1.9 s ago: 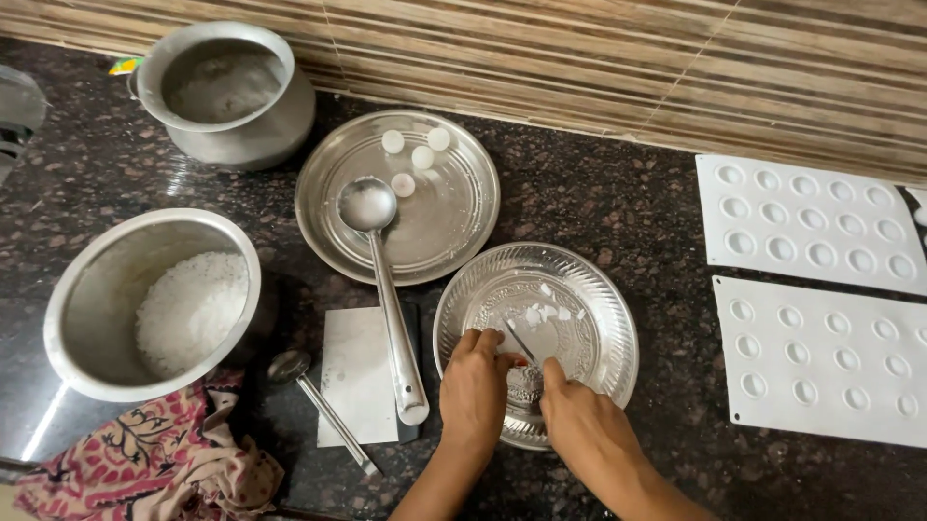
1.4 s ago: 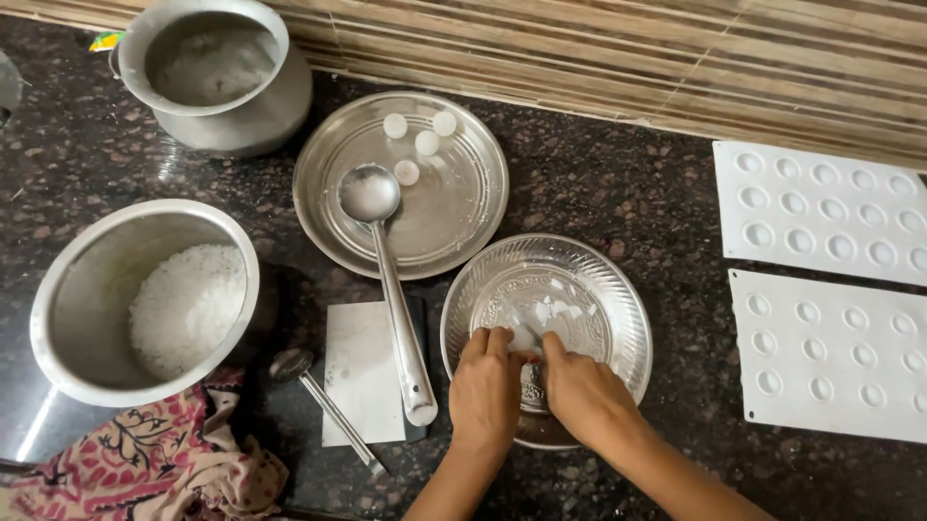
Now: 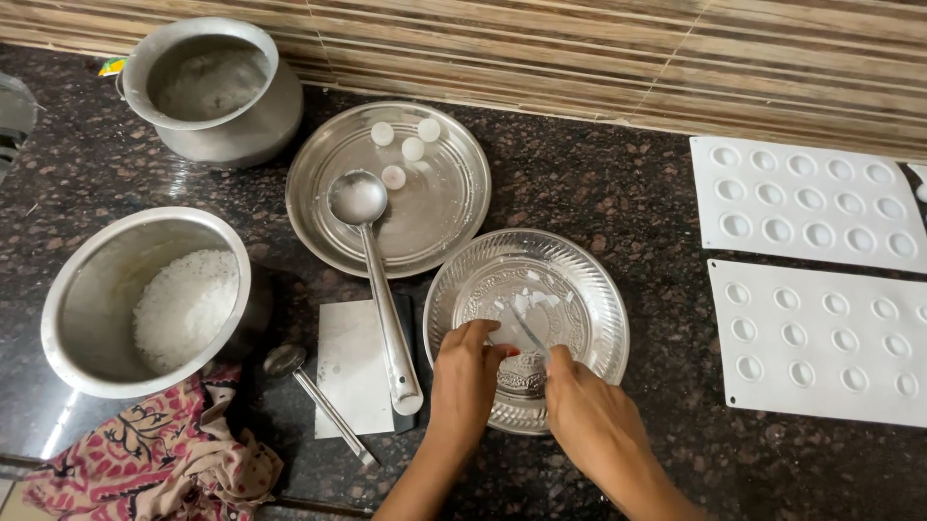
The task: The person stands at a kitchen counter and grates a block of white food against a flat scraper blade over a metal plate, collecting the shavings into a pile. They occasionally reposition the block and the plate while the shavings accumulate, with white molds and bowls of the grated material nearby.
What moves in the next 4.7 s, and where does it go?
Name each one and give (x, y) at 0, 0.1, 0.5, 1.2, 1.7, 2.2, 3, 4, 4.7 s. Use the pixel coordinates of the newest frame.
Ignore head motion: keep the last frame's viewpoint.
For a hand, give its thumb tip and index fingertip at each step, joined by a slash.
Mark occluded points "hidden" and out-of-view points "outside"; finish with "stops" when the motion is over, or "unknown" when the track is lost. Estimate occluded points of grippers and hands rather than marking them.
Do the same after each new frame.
blue-handled knife: (546, 353) (549, 361) (538, 358) (533, 338) (532, 354) (520, 334) (546, 357) (561, 356) (528, 192)
small white disc: hidden hidden hidden (505, 330) hidden hidden hidden (528, 331) (505, 344)
left hand: (505, 347)/(496, 326) (505, 345)/(494, 325) (502, 337)/(492, 317) (498, 339)/(496, 316) (489, 345)/(494, 319) (488, 348)/(496, 316) (496, 343)/(500, 317) (517, 318)/(542, 319) (481, 361)/(470, 336)
right hand: (550, 378)/(560, 370) (554, 382)/(564, 376) (547, 383)/(554, 366) (536, 360)/(544, 354) (540, 384)/(548, 369) (529, 359)/(533, 336) (538, 352)/(534, 345) (564, 352)/(547, 352) (527, 198)/(504, 182)

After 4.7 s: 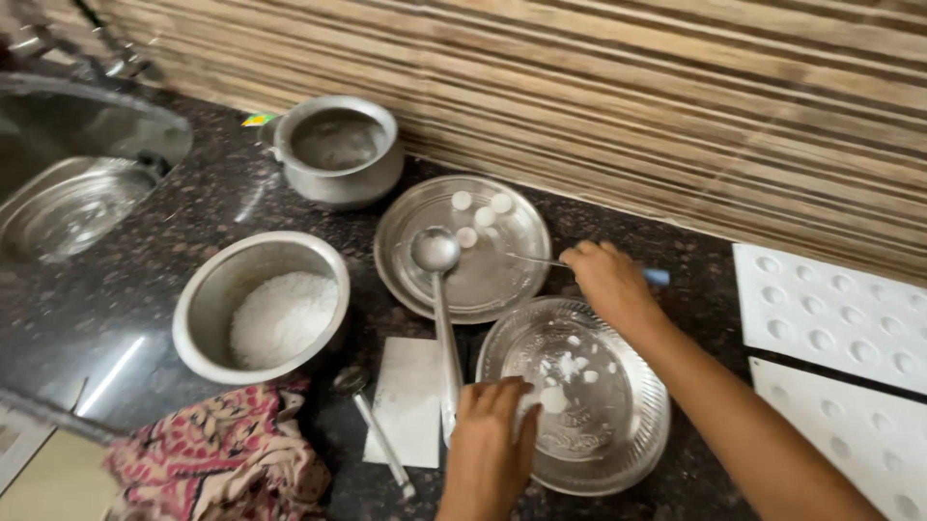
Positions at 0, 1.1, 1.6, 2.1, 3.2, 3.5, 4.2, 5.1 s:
blue-handled knife: (587, 266) (536, 253) stops
steel scraper with black handle: (410, 401) (417, 380) (396, 431) (504, 376) (663, 406) (679, 411) (616, 395) (613, 378)
large steel ladle: (443, 326) (454, 307) (446, 289) (470, 299) stops
small white disc: (552, 398) (552, 398) hidden hidden (595, 401) (595, 403) (593, 408) (592, 400)
left hand: (532, 410)/(525, 385) (448, 431)/(429, 419) (364, 467)/(354, 450) (489, 477)/(473, 462) (589, 414)/(576, 400) (577, 429)/(576, 403) (592, 423)/(583, 402) (593, 421)/(586, 401)
right hand: (586, 272)/(566, 255) (466, 418)/(473, 368) (471, 368)/(477, 342) (560, 418)/(517, 388) (684, 398)/(703, 367) (699, 406)/(723, 374) (629, 393)/(643, 356) (623, 368)/(637, 343)

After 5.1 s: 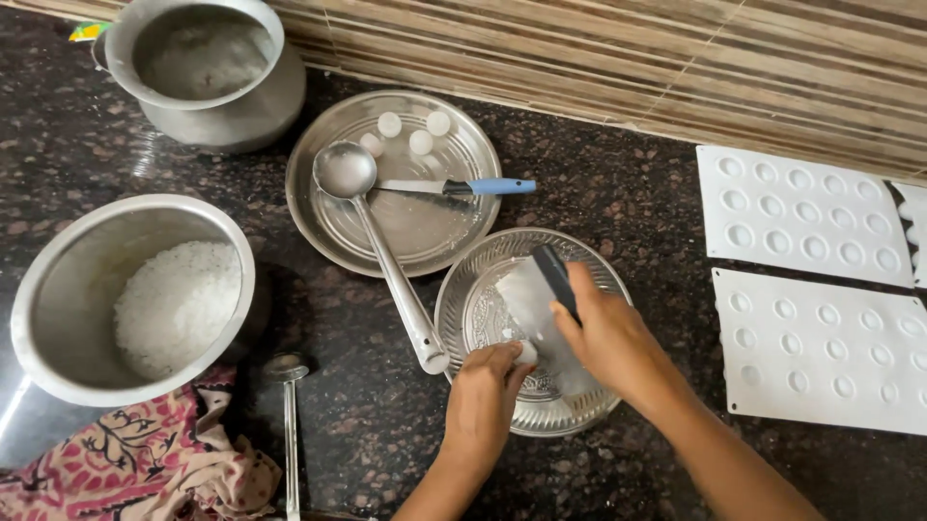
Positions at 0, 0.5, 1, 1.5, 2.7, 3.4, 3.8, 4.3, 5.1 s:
steel scraper with black handle: (546, 318) (533, 324) (531, 317) (507, 312) (540, 310) (536, 321) (533, 304) (529, 315) (504, 305)
right hand: (556, 311)/(569, 282) (544, 330)/(557, 295) (542, 327)/(554, 294) (540, 345)/(528, 292) (551, 307)/(558, 278) (549, 327)/(561, 289) (544, 299)/(556, 266) (541, 323)/(552, 289) (535, 334)/(526, 291)

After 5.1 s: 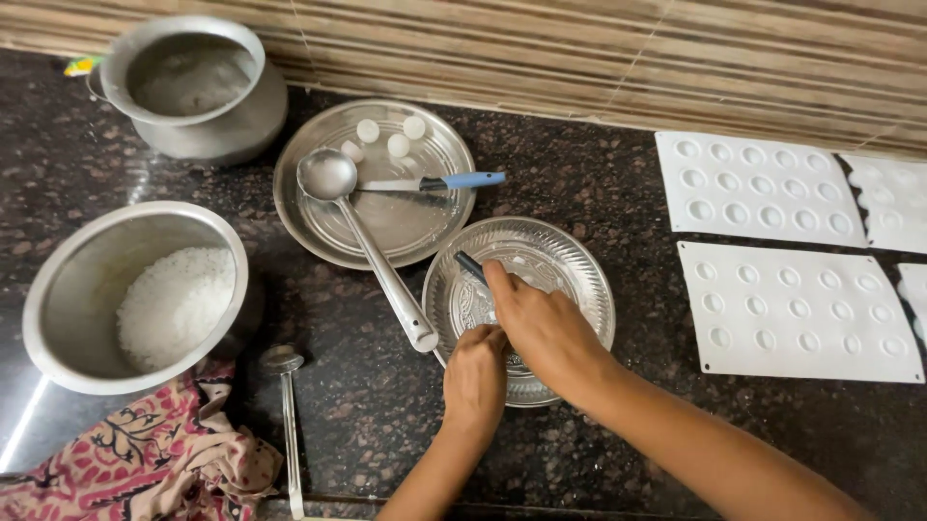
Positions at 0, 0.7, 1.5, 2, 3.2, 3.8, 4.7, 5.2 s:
steel scraper with black handle: (481, 284) (513, 299) (510, 295) (502, 285) (499, 283) (510, 292) (513, 291) (497, 285)
left hand: (504, 346)/(506, 338) (520, 364)/(504, 352) (508, 341)/(509, 339) (511, 341)/(509, 338) stops
right hand: (511, 309)/(499, 269) (520, 291)/(529, 257) (519, 296)/(524, 258) (507, 284)/(510, 253) (514, 280)/(515, 252) (524, 297)/(529, 257) (527, 295)/(532, 254) (506, 297)/(507, 258)

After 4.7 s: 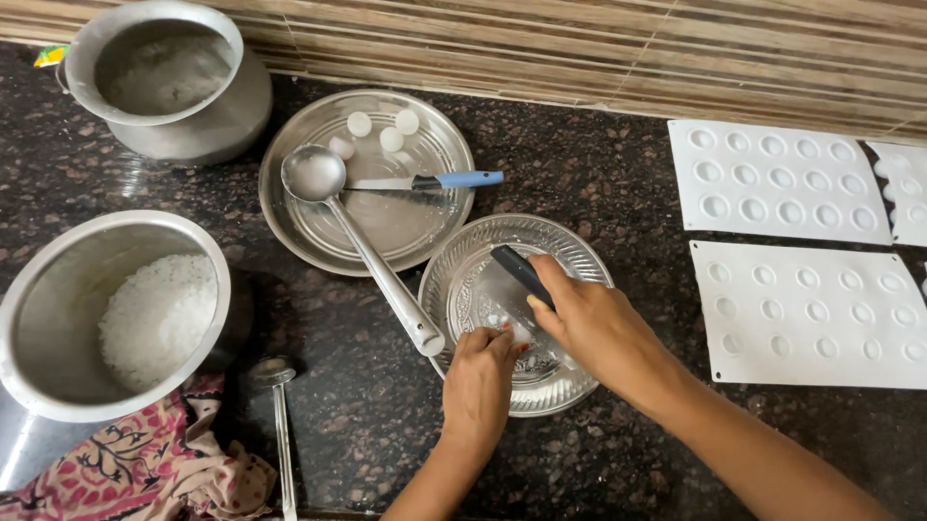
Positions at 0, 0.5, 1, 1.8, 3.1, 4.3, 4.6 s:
steel scraper with black handle: (519, 301) (500, 294) (504, 300) (511, 306) (543, 296) (494, 296) (535, 293)
left hand: (521, 348)/(511, 334) (521, 350)/(513, 338) (522, 357)/(515, 353) (522, 355)/(512, 343) (524, 352)/(510, 338) (507, 350)/(516, 341) (512, 346)/(512, 347)
right hand: (534, 305)/(539, 260) (511, 307)/(511, 265) (514, 294)/(519, 257) (526, 316)/(531, 275) (546, 286)/(554, 247) (513, 315)/(510, 279) (540, 284)/(549, 247)

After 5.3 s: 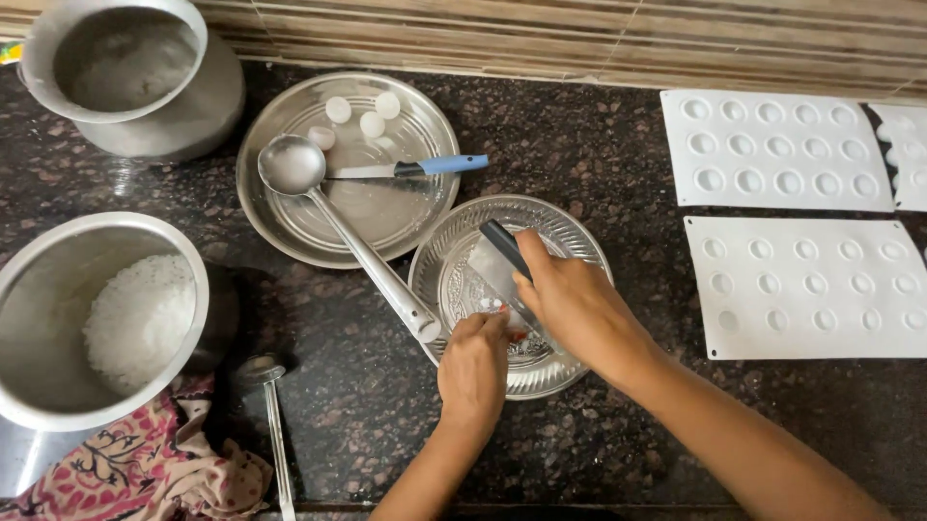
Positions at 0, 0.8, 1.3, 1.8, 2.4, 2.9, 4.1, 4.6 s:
steel scraper with black handle: (507, 278) (501, 287) (527, 302) (506, 277) (534, 288) (500, 287) (528, 303) (498, 283)
left hand: (503, 335)/(505, 319) (511, 340)/(507, 324) (510, 343)/(503, 330) (513, 334)/(507, 329) (515, 347)/(512, 326) (503, 336)/(506, 332) (502, 343)/(501, 339) (501, 335)/(502, 339)
right hand: (515, 283)/(526, 252) (508, 284)/(512, 247) (532, 298)/(544, 259) (515, 284)/(523, 248) (539, 272)/(552, 240) (512, 287)/(522, 250) (535, 294)/(551, 260) (508, 284)/(521, 257)

